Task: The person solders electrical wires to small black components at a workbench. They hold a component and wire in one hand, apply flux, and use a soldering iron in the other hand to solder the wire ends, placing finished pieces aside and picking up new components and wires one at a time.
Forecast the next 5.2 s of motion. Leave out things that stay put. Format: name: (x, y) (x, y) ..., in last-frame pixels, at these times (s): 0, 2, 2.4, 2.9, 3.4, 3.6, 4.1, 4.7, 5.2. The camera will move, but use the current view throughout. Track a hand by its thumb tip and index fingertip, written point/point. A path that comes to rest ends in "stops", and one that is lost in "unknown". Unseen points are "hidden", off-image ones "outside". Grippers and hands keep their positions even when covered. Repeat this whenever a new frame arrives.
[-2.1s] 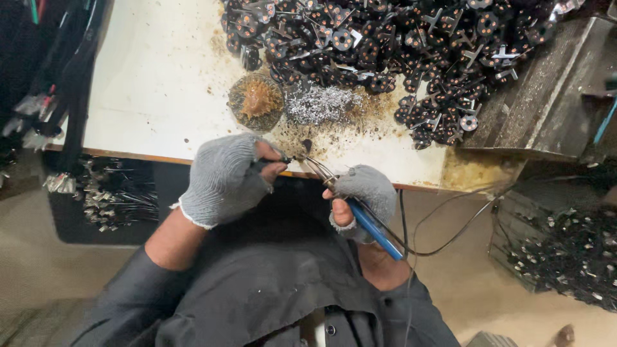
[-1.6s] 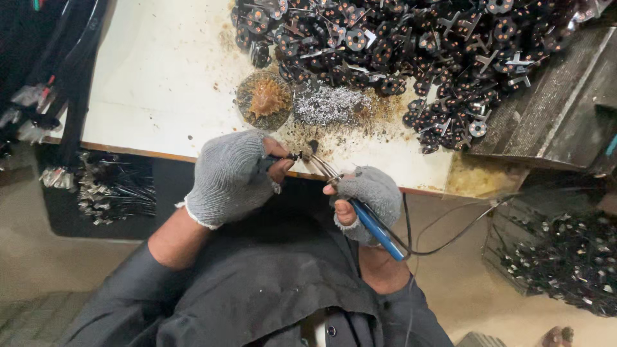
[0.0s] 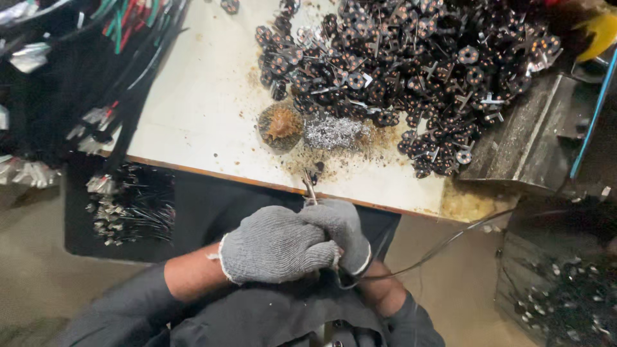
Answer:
blue-handled soldering iron: (312, 196) (257, 148) stops
left hand: (317, 260)/(327, 254) (303, 69)/(321, 37) outside outside (398, 314)/(387, 301) (439, 332)/(438, 319) (403, 320)/(408, 311) (427, 332)/(422, 321) (351, 284)/(346, 272)
right hand: (303, 231)/(301, 215) (177, 319)/(175, 317) (285, 272)/(286, 259) (329, 262)/(335, 249) (425, 200)/(415, 208) (432, 181)/(421, 190) (431, 168)/(419, 174) (421, 160)/(409, 162) (408, 164)/(397, 163)

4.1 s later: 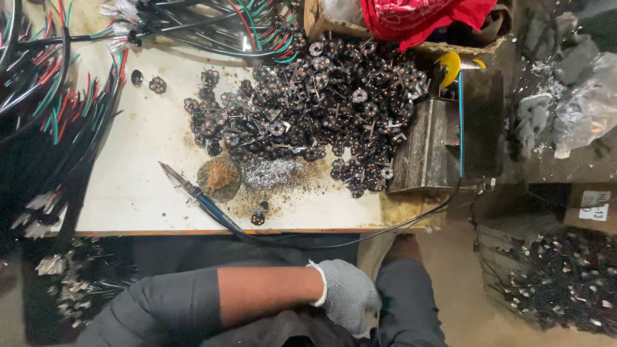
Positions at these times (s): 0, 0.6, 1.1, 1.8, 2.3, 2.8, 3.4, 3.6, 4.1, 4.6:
blue-handled soldering iron: (202, 200) (202, 200) (202, 200) (203, 198) (209, 201) (209, 206) (292, 239) (320, 234) (324, 224) (308, 225)
black cable with red and green wires: (73, 212) (73, 212) (73, 212) (73, 212) (73, 212) (73, 212) (73, 212) (73, 212) (73, 212) (87, 195)
left hand: (370, 333)/(375, 324) (391, 339)/(387, 329) (314, 309)/(309, 299) (231, 229)/(229, 219) (232, 229)/(231, 215) (230, 234)/(227, 221) (310, 296)/(321, 286) (325, 346)/(350, 333) (287, 332)/(302, 311) (80, 191)/(71, 193)
right hand: (368, 187)/(360, 193) (358, 181)/(350, 184) (350, 186)/(342, 187) (348, 199)/(338, 196) (412, 260)/(407, 257) (329, 289)/(330, 288) (288, 250)/(286, 237) (301, 229)/(311, 212) (309, 217)/(318, 203) (288, 215)/(299, 207)

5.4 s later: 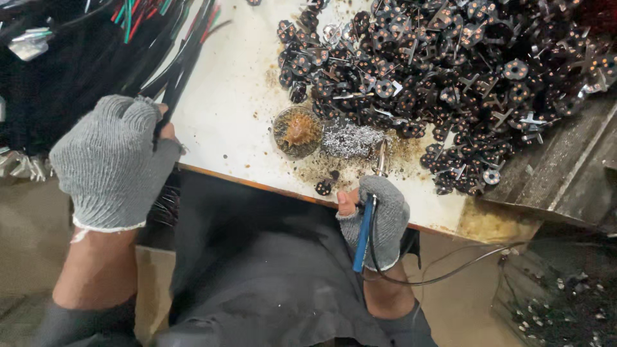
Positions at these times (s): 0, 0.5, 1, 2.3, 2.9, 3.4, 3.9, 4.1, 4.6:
blue-handled soldering iron: (369, 207) (377, 209) (366, 227) (376, 214) (373, 215) (371, 214) (383, 224) (372, 211) (361, 208)
black cable with red and green wires: (175, 87) (177, 84) (170, 111) (170, 114) (169, 115) (167, 117) (169, 108) stops
left hand: (168, 129)/(153, 116) (181, 161)/(182, 162) (303, 238)/(305, 213) (307, 223)/(307, 213) (312, 217)/(306, 203) (306, 218)/(305, 201) (286, 191)/(276, 189) (275, 144)/(258, 144) (279, 144)/(263, 142)
right hand: (341, 194)/(366, 183) (341, 198)/(371, 187) (323, 216)/(329, 211) (321, 212)/(370, 194) (323, 213)/(364, 196) (324, 213)/(348, 201) (339, 206)/(380, 201) (333, 193)/(352, 196) (320, 197)/(340, 191)

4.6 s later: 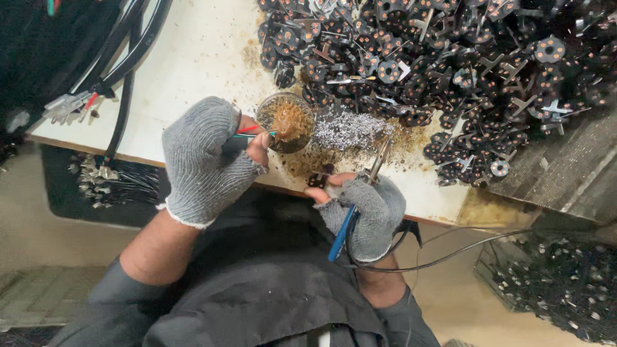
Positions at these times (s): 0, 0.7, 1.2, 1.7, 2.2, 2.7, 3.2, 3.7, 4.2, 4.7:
blue-handled soldering iron: (357, 204) (374, 239) (365, 223) (353, 240) (352, 239) (357, 239) (361, 239) stops
black cable with red and green wires: (126, 96) (124, 113) (127, 107) stops
left hand: (264, 137)/(245, 136) (299, 198)/(289, 194) (302, 192)/(292, 193) (303, 194)/(293, 191) (304, 199)/(294, 191) (304, 200)/(294, 190) (304, 197)/(293, 190) (304, 200)/(295, 190) (304, 199)/(292, 189) (302, 200)/(296, 185)
right hand: (313, 192)/(335, 186) (345, 264)/(344, 203) (345, 231)/(353, 192) (330, 233)/(337, 212) (333, 230)/(335, 212) (334, 230)/(338, 212) (340, 234)/(343, 213) (335, 229)/(338, 214) (335, 233)/(339, 212) (343, 233)/(349, 219)

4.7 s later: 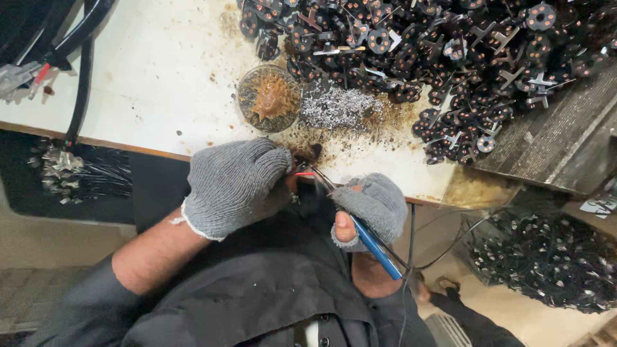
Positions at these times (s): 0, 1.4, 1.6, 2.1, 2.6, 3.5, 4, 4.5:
blue-handled soldering iron: (354, 219) (365, 178) (362, 179) (368, 191) (369, 189) (376, 186) (383, 185) (371, 188)
small round black component: (301, 163) (300, 163) (299, 166) (296, 180) (305, 156) stops
left hand: (290, 183)/(283, 167) (289, 182)/(280, 171) (294, 183)/(285, 170) (293, 198)/(287, 191) (289, 203)/(293, 180) (304, 198)/(293, 185) (300, 198)/(289, 188) (286, 197)/(282, 181)
right hand: (333, 214)/(339, 201) (303, 185)/(339, 156) (310, 175)/(357, 153) (320, 191)/(365, 171) (309, 200)/(366, 171) (315, 188)/(326, 180) (321, 187)/(358, 170) (316, 192)/(370, 168)

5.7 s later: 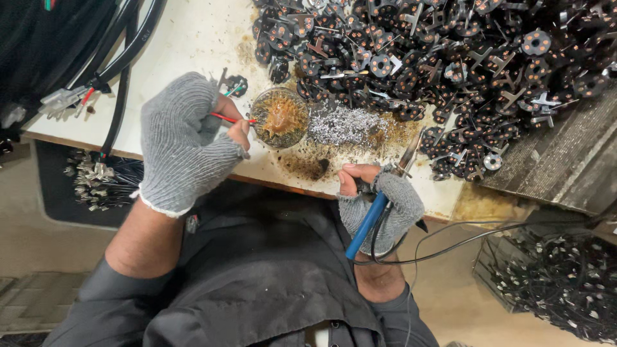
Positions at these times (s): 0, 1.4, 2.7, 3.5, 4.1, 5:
blue-handled soldering iron: (382, 200) (335, 219) (341, 208) (343, 235) (344, 234) (339, 236)
small round black component: (235, 86) (301, 200) (301, 174) stops
left hand: (247, 128)/(233, 126) (290, 220)/(277, 206) (296, 182)/(280, 181) stops
right hand: (339, 174)/(378, 177) (305, 201)/(308, 191) (305, 211)/(317, 179) (321, 225)/(320, 210) (321, 220)/(325, 204) (319, 224)/(318, 215)

